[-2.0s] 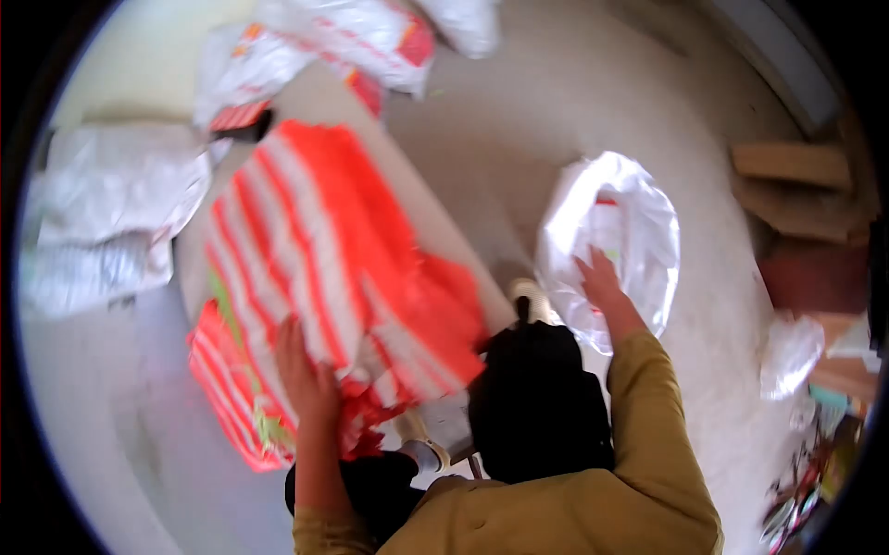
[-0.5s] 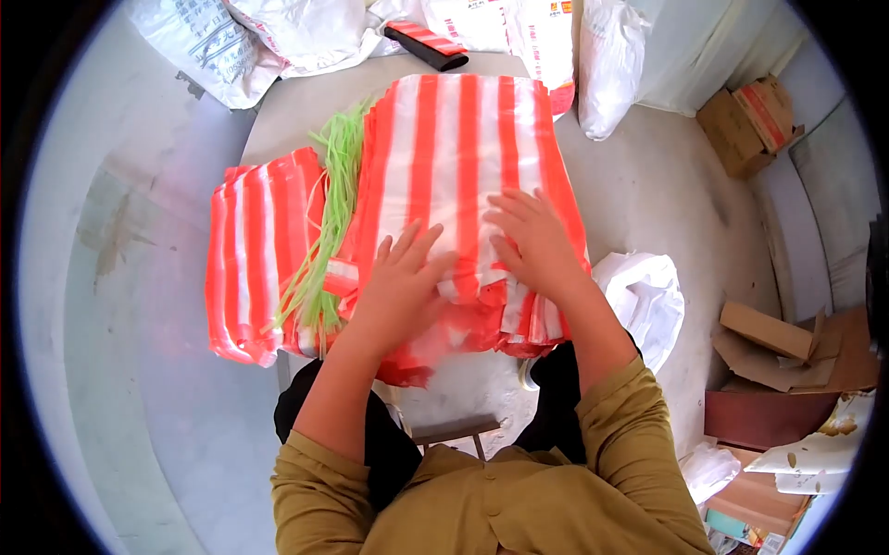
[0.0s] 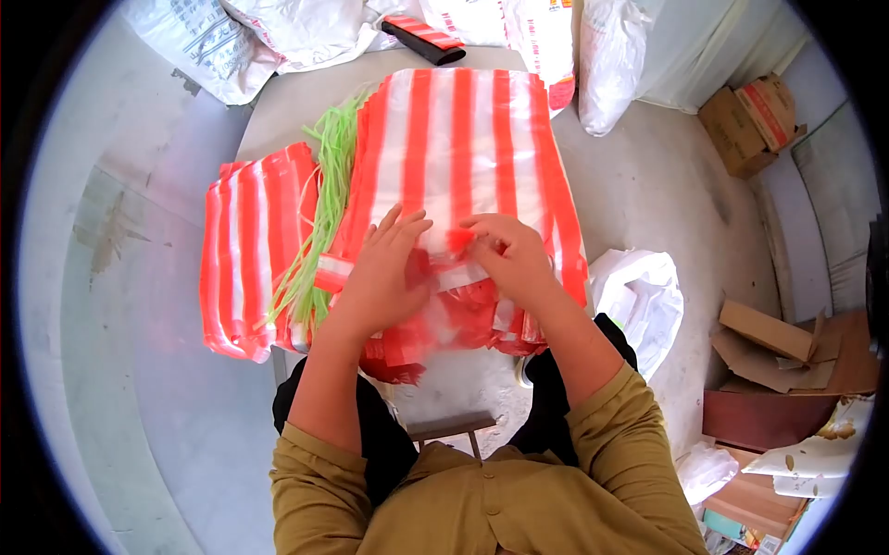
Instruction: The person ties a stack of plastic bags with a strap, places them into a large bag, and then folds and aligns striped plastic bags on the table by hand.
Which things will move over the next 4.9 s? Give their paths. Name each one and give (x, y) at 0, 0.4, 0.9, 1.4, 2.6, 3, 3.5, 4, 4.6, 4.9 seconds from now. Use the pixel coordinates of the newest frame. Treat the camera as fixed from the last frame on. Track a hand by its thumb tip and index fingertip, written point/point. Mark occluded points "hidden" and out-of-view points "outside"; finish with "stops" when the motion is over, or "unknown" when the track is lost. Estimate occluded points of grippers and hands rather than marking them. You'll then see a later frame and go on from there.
left hand: (421, 281)/(429, 226) (439, 236)/(432, 225) (329, 208)/(348, 198) (337, 203)/(358, 187) (368, 206)/(383, 193) (332, 203)/(374, 188) (365, 205)/(418, 198) (351, 221)/(399, 212) (354, 218)/(400, 220) (364, 220)/(400, 225)
right hand: (473, 248)/(468, 237) (465, 228)/(462, 209) (482, 202)/(480, 178) (486, 208)/(482, 188) (488, 206)/(481, 184) (493, 206)/(498, 193) (491, 207)/(490, 187) (491, 215)/(488, 191) (488, 210)/(497, 211) (494, 204)/(510, 221)

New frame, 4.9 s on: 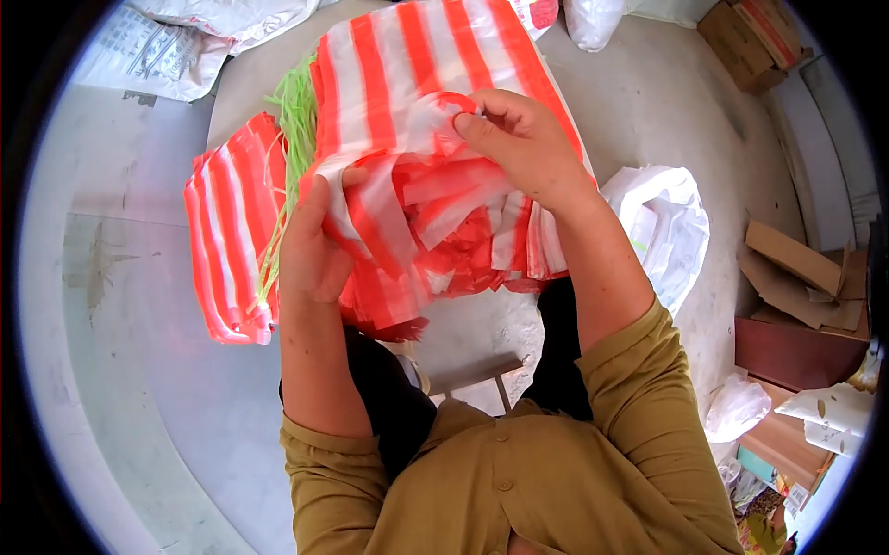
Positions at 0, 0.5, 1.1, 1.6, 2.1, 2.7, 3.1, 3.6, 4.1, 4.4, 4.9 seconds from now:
batch of red-and-white striped plastic bags: (420, 111) (405, 114) (400, 109) (413, 108) (415, 119) (424, 121) (430, 109) (437, 89) (431, 93) (423, 105) (416, 110)
left hand: (311, 176)/(355, 171) (342, 177)/(361, 167) (335, 176)/(367, 155) (364, 182)/(374, 156) (354, 180)/(422, 178) (338, 190)/(397, 212) (317, 189)/(372, 224) (286, 173)/(332, 184) (299, 207)/(360, 124) (365, 193)/(372, 124) (401, 177)/(392, 132)
right hand: (455, 122)/(481, 139) (477, 111)/(472, 118) (503, 95)/(484, 98) (522, 93)/(503, 95) (514, 131)/(489, 131) (539, 110)/(527, 121) (564, 124)/(546, 126) (503, 161)/(485, 115) (479, 158)/(474, 147) (461, 156)/(469, 167) (450, 164)/(451, 173)

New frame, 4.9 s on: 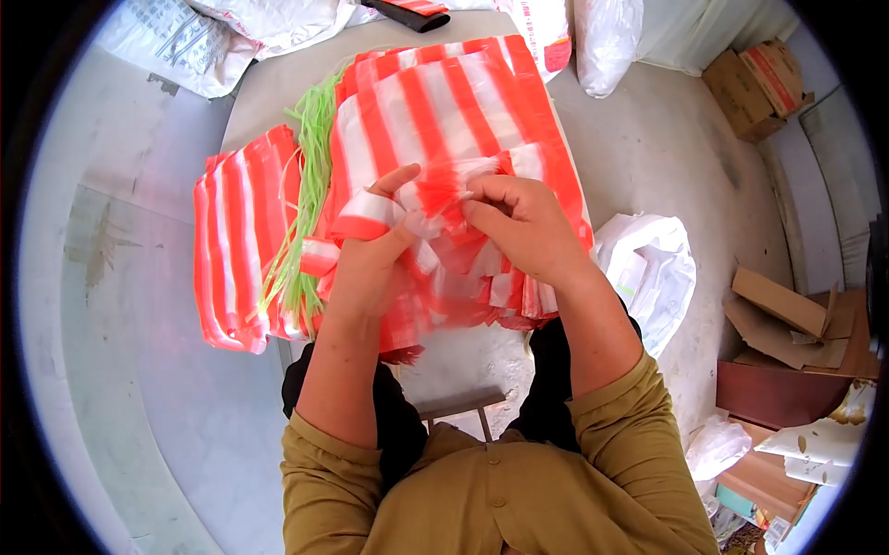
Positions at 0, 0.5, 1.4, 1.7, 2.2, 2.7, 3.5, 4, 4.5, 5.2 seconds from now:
batch of red-and-white striped plastic bags: (442, 153) (442, 155) (443, 154) (446, 149) (450, 146) (452, 150) (448, 155) (451, 154) (452, 154) (460, 158)
left hand: (422, 214)/(415, 169) (422, 221)/(418, 172) (416, 219)/(418, 179) (397, 219)/(398, 179) (388, 217)/(383, 182) (390, 217)/(384, 183) (403, 219)/(395, 180) (407, 220)/(402, 180) (406, 223)/(400, 186) (423, 241)/(431, 215)
right hand: (467, 207)/(466, 215) (473, 210)/(489, 219) (469, 220)/(470, 211) (484, 214)/(477, 190) (538, 192)/(539, 160) (541, 173)/(552, 136) (556, 215)/(566, 175) (551, 213)/(561, 180) (566, 205)/(576, 161) (571, 202)/(577, 166)

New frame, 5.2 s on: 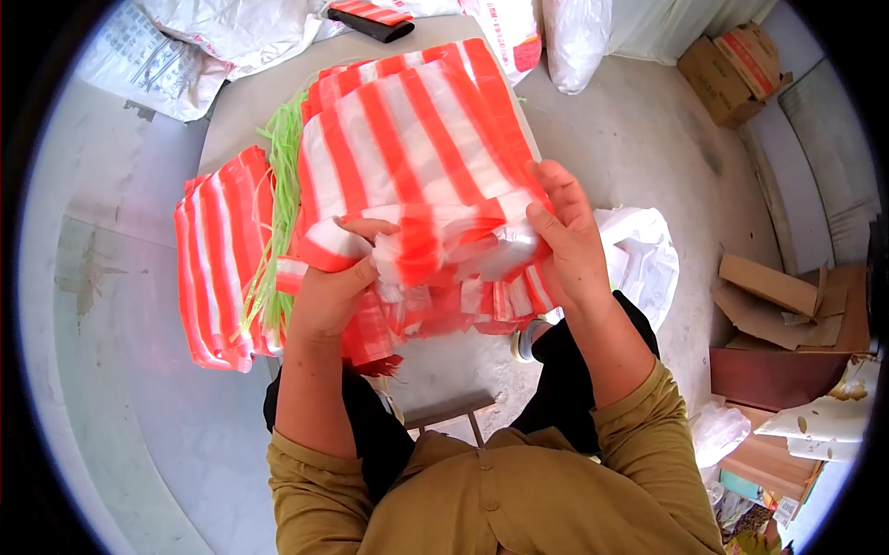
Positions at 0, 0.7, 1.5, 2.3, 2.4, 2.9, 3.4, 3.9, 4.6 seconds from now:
batch of red-and-white striped plastic bags: (414, 169) (417, 178) (401, 193) (420, 189) (422, 188) (426, 208) (430, 287) (436, 376) (451, 422)
left hand: (382, 255)/(390, 228) (311, 262)/(360, 248) (311, 265)/(356, 249) (337, 262)/(382, 248) (339, 261)/(378, 246) (362, 297)/(374, 279) (462, 383)/(466, 326) (324, 445)/(368, 413) (251, 404)/(260, 336)
right hand: (531, 204)/(536, 166) (545, 190)/(541, 169) (547, 166)/(542, 143) (556, 172)/(555, 150) (559, 176)/(557, 154) (558, 232)/(560, 195) (498, 377)/(512, 309) (539, 332)/(552, 280) (747, 334)/(758, 310)

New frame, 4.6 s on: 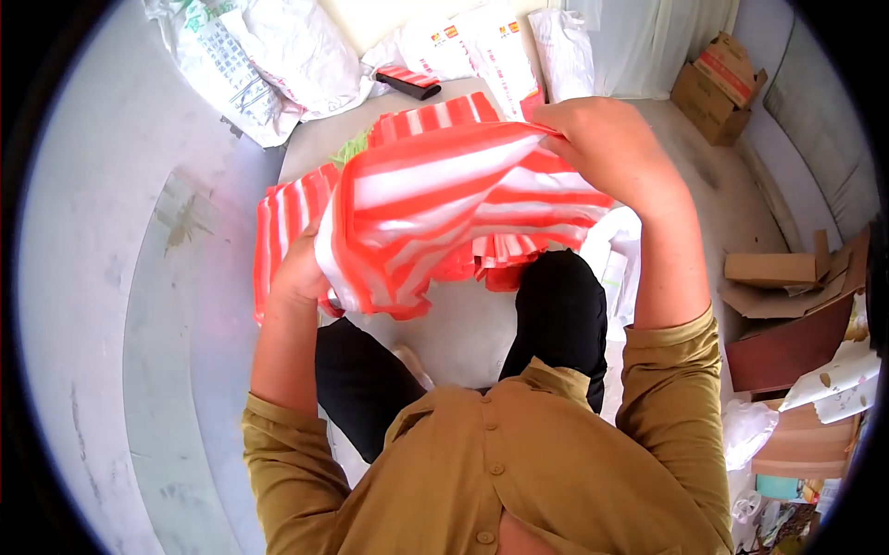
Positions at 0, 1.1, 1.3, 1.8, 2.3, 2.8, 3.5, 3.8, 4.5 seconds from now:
batch of red-and-white striped plastic bags: (444, 201) (433, 219) (436, 226) (440, 237) (438, 242) (445, 278) (432, 159) (443, 184) (447, 191)
left hand: (346, 219)/(358, 200) (379, 264)/(388, 257) (380, 277)/(394, 268) (384, 285)/(395, 277) (367, 288)/(378, 274) (359, 286)/(377, 244) (380, 207)/(392, 208) (388, 227)/(402, 230) (388, 226)/(400, 229)
right hand: (554, 133)/(553, 123) (478, 273)/(470, 270) (478, 277)/(470, 271) (489, 293)/(480, 278) (499, 290)/(493, 272) (541, 241)/(525, 206) (498, 177)/(493, 174) (504, 202)/(502, 203) (513, 227)/(501, 218)

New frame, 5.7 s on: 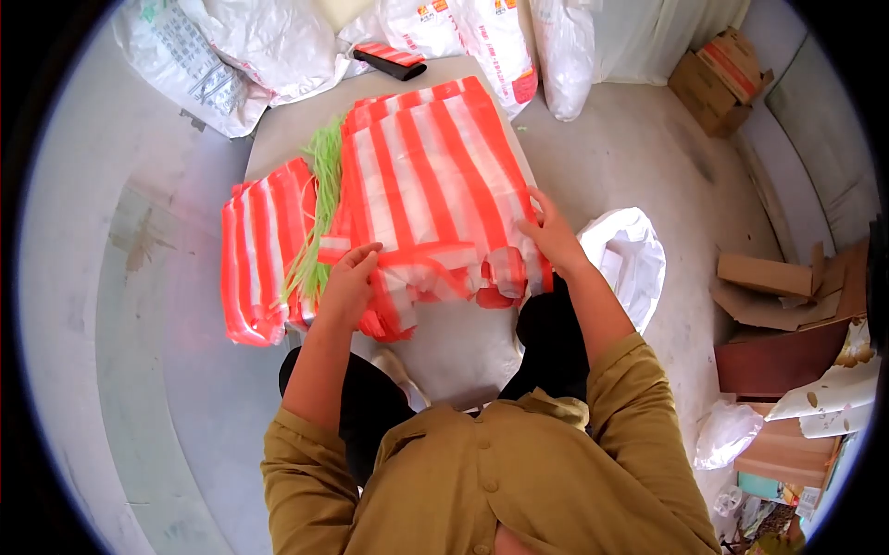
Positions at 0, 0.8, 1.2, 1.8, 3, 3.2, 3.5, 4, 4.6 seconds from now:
batch of red-and-white striped plastic bags: (438, 191) (422, 175) (424, 177) (414, 179) (413, 183) (415, 182) (415, 176) (417, 168) (423, 167)
left hand: (372, 253)/(380, 245) (361, 203)/(360, 184) (364, 208)/(361, 187) (363, 211)/(356, 186) (359, 240)/(378, 245) (360, 238)/(380, 253) (357, 232)/(387, 249) (368, 216)/(395, 223) (391, 245)/(395, 225)
right hand: (519, 220)/(524, 191) (493, 181)/(492, 169) (454, 216)/(447, 193) (428, 229)/(416, 222) (413, 252)/(403, 249) (409, 252)/(398, 249) (403, 247)/(397, 249) (406, 267)/(403, 234) (436, 232)/(420, 220)

